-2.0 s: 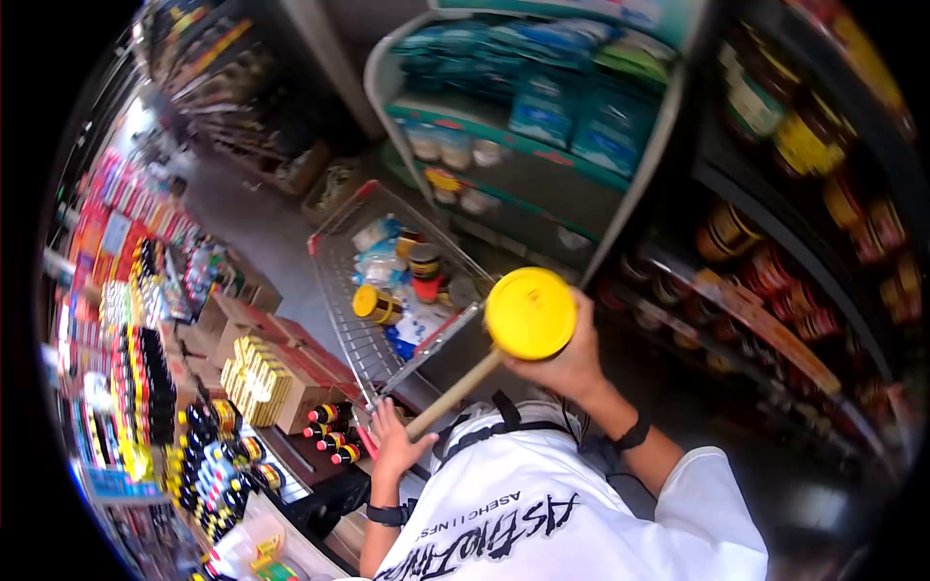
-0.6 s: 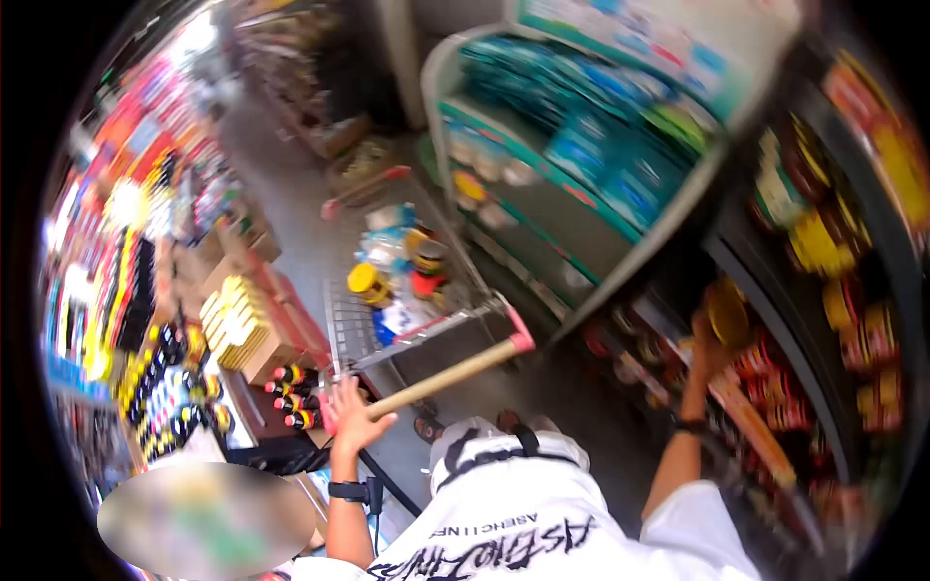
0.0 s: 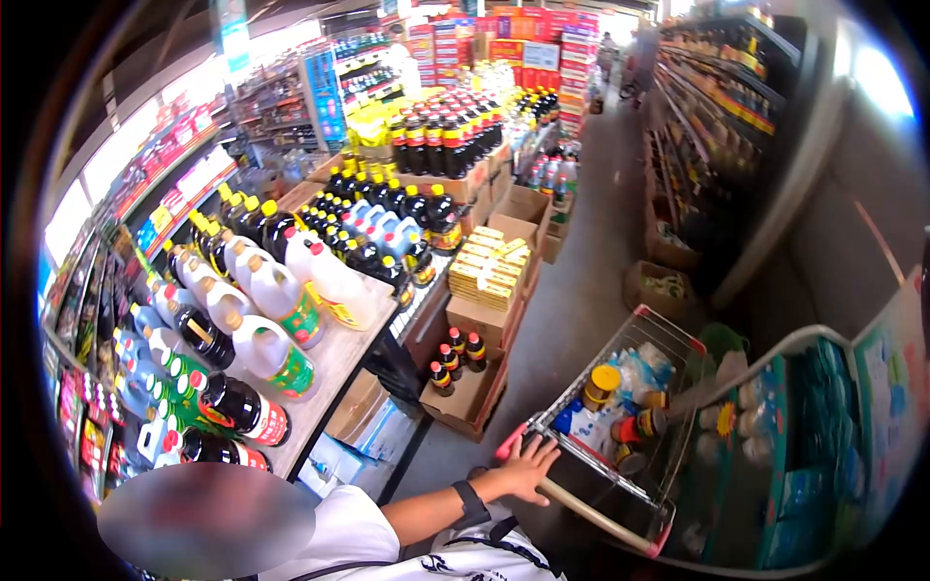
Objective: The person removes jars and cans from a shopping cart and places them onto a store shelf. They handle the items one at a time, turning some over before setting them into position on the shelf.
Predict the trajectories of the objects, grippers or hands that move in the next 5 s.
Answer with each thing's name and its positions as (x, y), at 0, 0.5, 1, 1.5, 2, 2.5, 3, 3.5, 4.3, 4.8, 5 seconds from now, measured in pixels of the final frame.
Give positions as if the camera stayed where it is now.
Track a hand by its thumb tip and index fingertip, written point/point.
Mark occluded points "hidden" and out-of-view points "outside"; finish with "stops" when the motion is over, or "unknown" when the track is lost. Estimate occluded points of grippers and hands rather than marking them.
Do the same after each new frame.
red-lidded sauce tub: (655, 401) (655, 401) (655, 401) (655, 401) (655, 401) (647, 402) (650, 389) (653, 375) (654, 353) (631, 458) (649, 515)
wire shopping cart: (618, 414) (621, 413) (625, 411) (622, 413) (617, 392) (607, 384) (613, 382) (623, 383) (631, 392) stops

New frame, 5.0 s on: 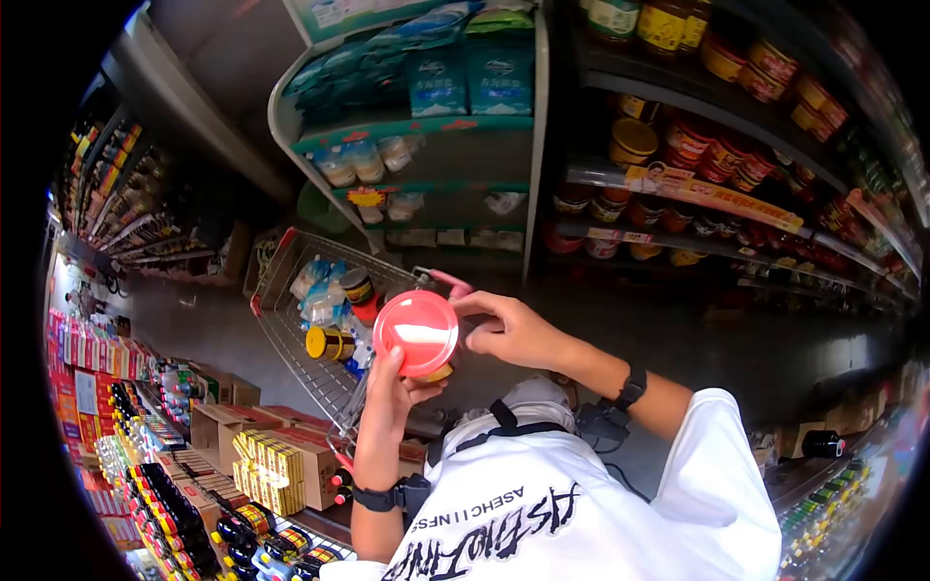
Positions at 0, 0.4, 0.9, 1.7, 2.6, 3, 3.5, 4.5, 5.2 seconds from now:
red-lidded sauce tub: (417, 336) (595, 235) (698, 176) (790, 205) (798, 178) (797, 179) (799, 178) (770, 157) (770, 158)
left hand: (392, 348)/(415, 336) (577, 239)/(569, 249) (693, 181)/(668, 180) (701, 204)/(672, 176) (754, 203)/(759, 173) (760, 177)/(768, 155) (767, 171)/(764, 154) (775, 172)/(768, 149) (764, 166)/(763, 143)
right hand: (459, 348)/(447, 301) (595, 284)/(622, 208) (689, 202)/(708, 165) (780, 214)/(802, 202) (804, 177)/(800, 165) (820, 187)/(797, 162) (794, 177)/(803, 168) (771, 152)/(772, 144) (766, 151)/(769, 143)

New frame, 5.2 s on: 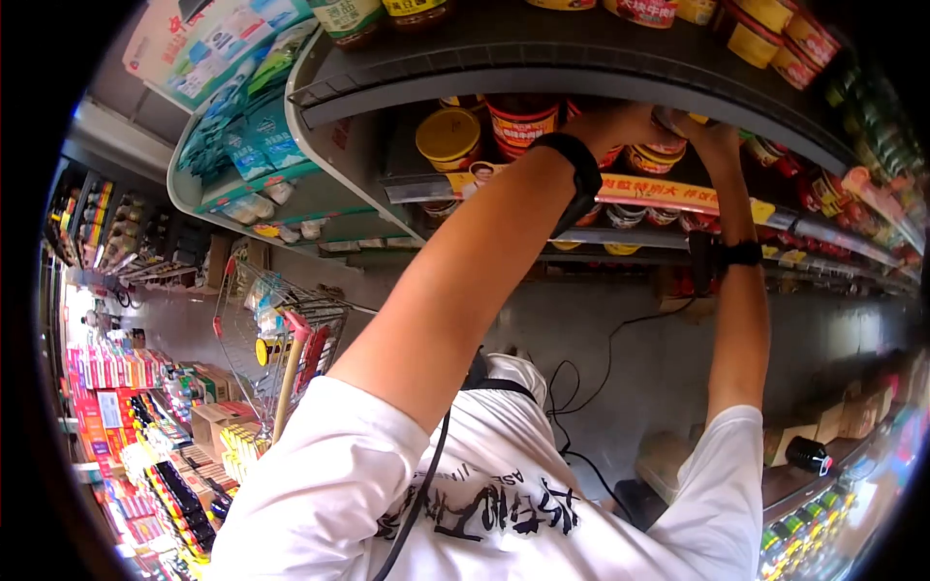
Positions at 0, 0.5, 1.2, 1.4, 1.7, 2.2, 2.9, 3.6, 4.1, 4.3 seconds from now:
left hand: (671, 134)/(669, 96) (667, 129)/(659, 99) (677, 134)/(676, 108) (675, 130)/(668, 103) (653, 130)/(642, 102) (620, 146)/(606, 104) (625, 121)/(612, 85) (627, 128)/(628, 101) (659, 159)/(670, 115) (650, 169)/(673, 126)
right hand: (665, 111)/(680, 96) (651, 105)/(685, 96) (654, 106)/(680, 75) (649, 107)/(663, 78) (643, 104)/(656, 79) (639, 92)/(641, 68) (671, 96)/(667, 77) (695, 107)/(693, 88) (700, 113)/(698, 94) (706, 117)/(705, 97)

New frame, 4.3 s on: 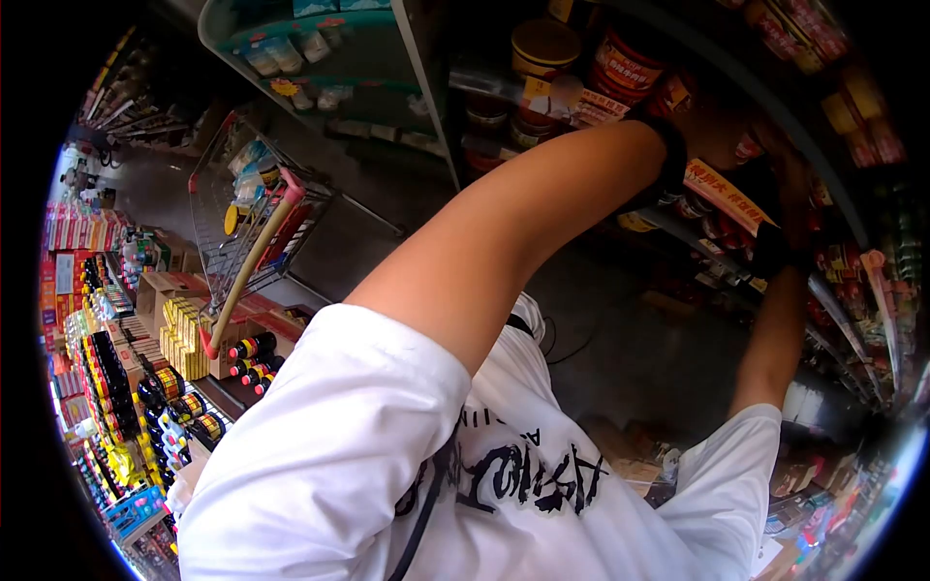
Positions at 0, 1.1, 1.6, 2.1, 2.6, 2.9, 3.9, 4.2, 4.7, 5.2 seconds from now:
red-lidded sauce tub: hidden hidden (778, 178) (773, 184) (765, 197) (774, 198) (773, 187) (757, 188) (723, 161) (660, 121)
left hand: (731, 157)/(763, 133) (722, 158)/(738, 138) (714, 147)/(730, 129) (751, 142)/(759, 116) (728, 122)/(745, 106) (729, 119)/(748, 107) (740, 127)/(741, 116) (739, 134)/(742, 124) (661, 124)/(679, 95) (487, 95)/(476, 69)
right hand: (779, 144)/(783, 129) (775, 173)/(791, 163) (768, 159)/(789, 165) (771, 168)/(793, 171) (757, 178)/(781, 207) (763, 181)/(794, 207) (765, 171)/(782, 194) (762, 171)/(780, 198) (768, 190)/(786, 186) (622, 137)/(694, 121)

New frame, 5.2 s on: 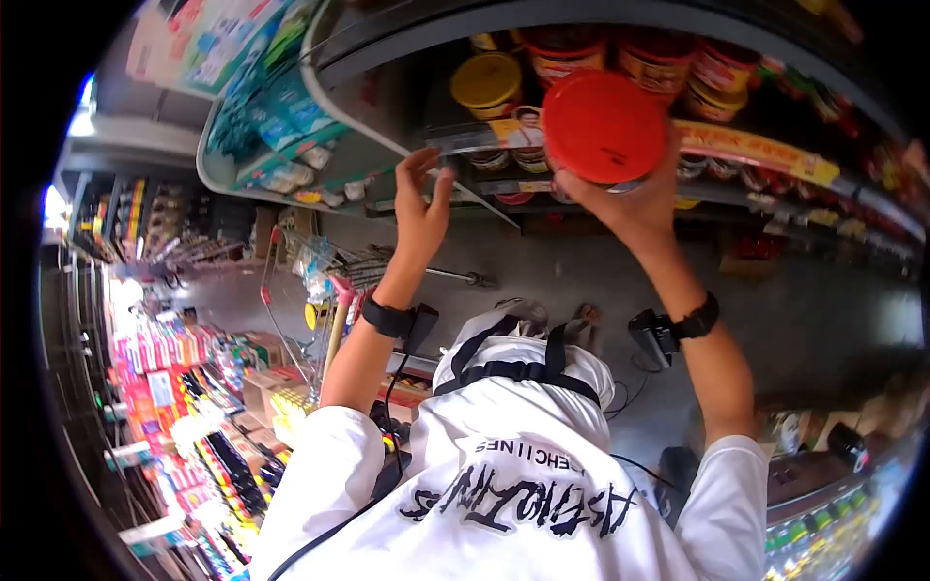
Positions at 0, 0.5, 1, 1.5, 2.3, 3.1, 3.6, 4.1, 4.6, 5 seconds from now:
red-lidded sauce tub: (604, 131) (483, 76) (434, 91) (455, 87) (461, 84) (456, 62) (523, 45) (520, 55) (508, 55) (512, 74)
left hand: (449, 173)/(430, 151) (425, 150)/(400, 110) (411, 126)/(376, 96) (441, 118)/(406, 90) (450, 121)/(410, 89) (428, 100)/(389, 61) (512, 86)/(452, 40) (515, 103)/(456, 57) (508, 101)/(447, 60) (434, 154)/(405, 135)
right hand: (568, 174)/(646, 105) (407, 115)/(470, 51) (390, 131)/(411, 80) (478, 110)/(486, 84) (510, 100)/(507, 74) (480, 106)/(494, 62) (502, 96)/(519, 72) (496, 84)/(522, 64) (501, 86)/(528, 74) (459, 146)/(482, 139)

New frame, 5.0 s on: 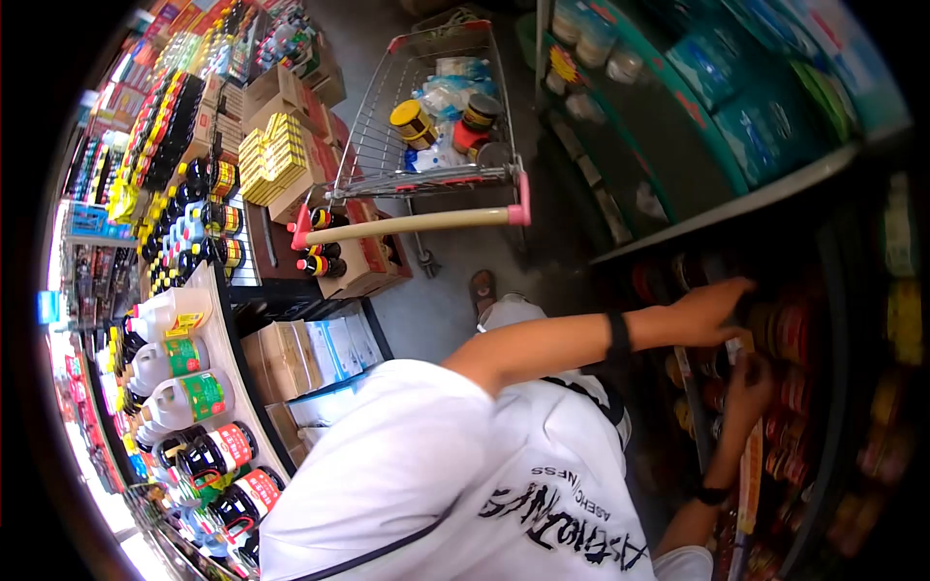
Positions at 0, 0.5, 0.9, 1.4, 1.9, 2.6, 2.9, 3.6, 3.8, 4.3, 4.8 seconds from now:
yellow-lidded sauce tub: (414, 125) (414, 125) (409, 121) (417, 141) (423, 143) (406, 85) (542, 160) (751, 262) (751, 252) (756, 252) hidden
left hand: (741, 334)/(750, 286) (361, 89)/(358, 92) (396, 116)/(387, 118) (392, 107)/(403, 131) (397, 106)/(414, 114) (371, 41)/(391, 46) (481, 89)/(495, 85) (804, 265)/(772, 240) (806, 250)/(778, 242) (802, 251)/(801, 249) (811, 251)/(818, 236)
right hand: (746, 350)/(747, 354) (494, 94)/(509, 90) (444, 116)/(448, 99) (405, 98)/(426, 110) (411, 104)/(417, 111) (396, 46)/(426, 40) (507, 125)/(561, 107) (796, 300)/(790, 283) (803, 284)/(794, 271) (774, 267)/(800, 260) (782, 278)/(797, 265)

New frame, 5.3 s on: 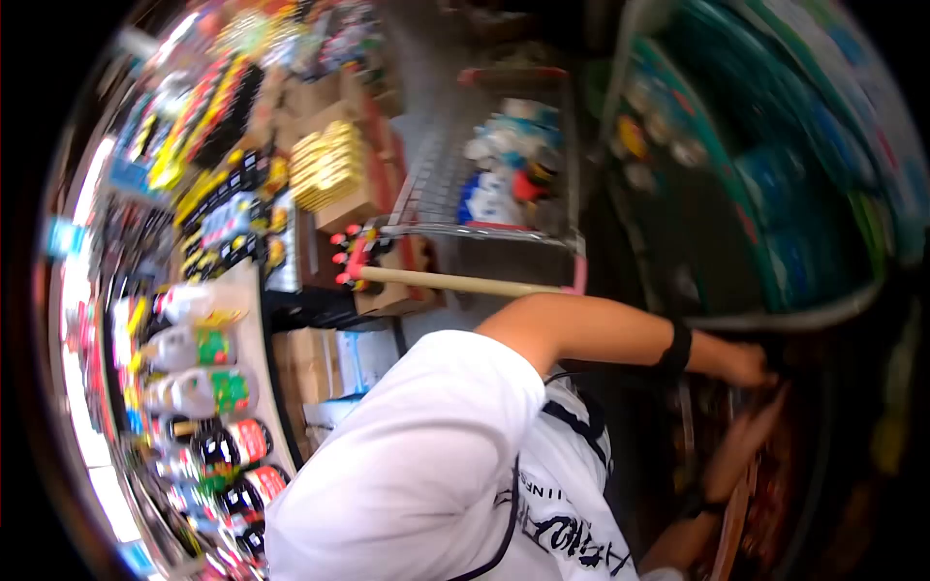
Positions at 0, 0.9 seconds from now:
left hand: (774, 381)/(767, 377) (529, 182)/(529, 175)
right hand: (762, 390)/(782, 380) (679, 347)/(678, 359)

